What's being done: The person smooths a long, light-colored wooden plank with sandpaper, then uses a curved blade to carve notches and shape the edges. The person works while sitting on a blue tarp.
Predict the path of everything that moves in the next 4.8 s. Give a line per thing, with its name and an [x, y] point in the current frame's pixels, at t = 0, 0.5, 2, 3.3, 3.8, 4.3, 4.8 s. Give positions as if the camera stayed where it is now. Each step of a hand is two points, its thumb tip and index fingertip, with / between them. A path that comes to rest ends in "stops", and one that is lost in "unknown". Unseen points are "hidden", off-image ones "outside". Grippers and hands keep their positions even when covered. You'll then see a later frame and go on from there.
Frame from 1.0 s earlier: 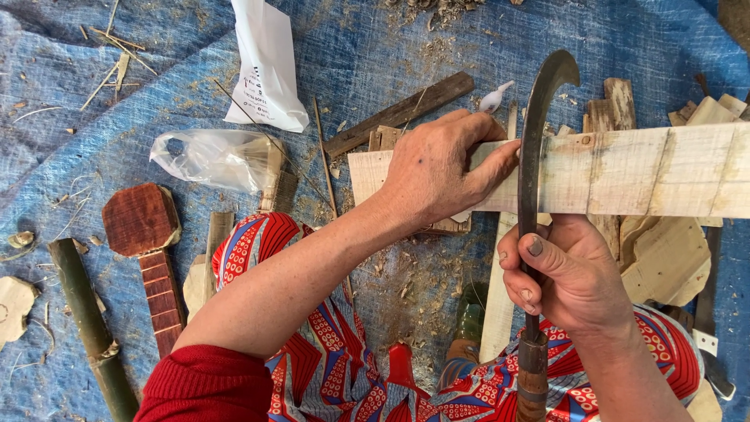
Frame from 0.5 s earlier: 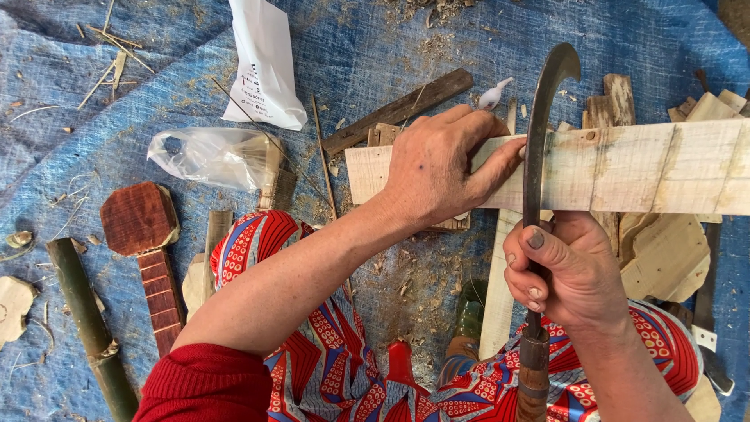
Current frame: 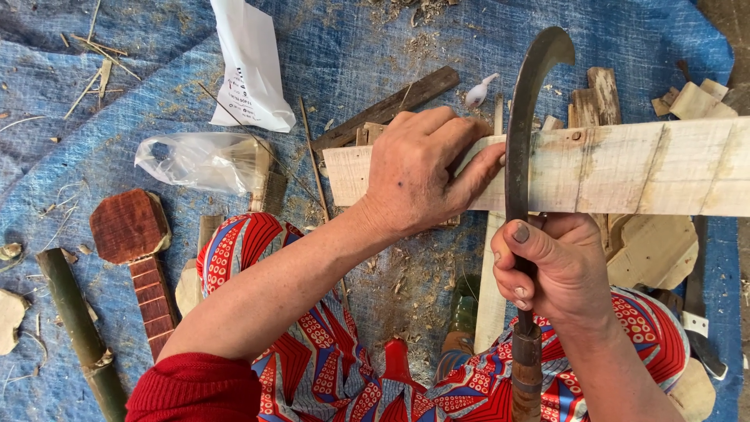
curved blade with wooden handle: [517, 202] [522, 201] [514, 212] stops
left hand: [503, 147]/[481, 140] [506, 156]/[490, 145] [500, 159]/[482, 149] [506, 160]/[481, 153] stops
right hand: [510, 227]/[506, 258] [511, 214]/[505, 247] [510, 239]/[507, 245] [513, 236]/[508, 241] [512, 240]/[502, 264] [511, 240]/[506, 263] [517, 235]/[509, 259]

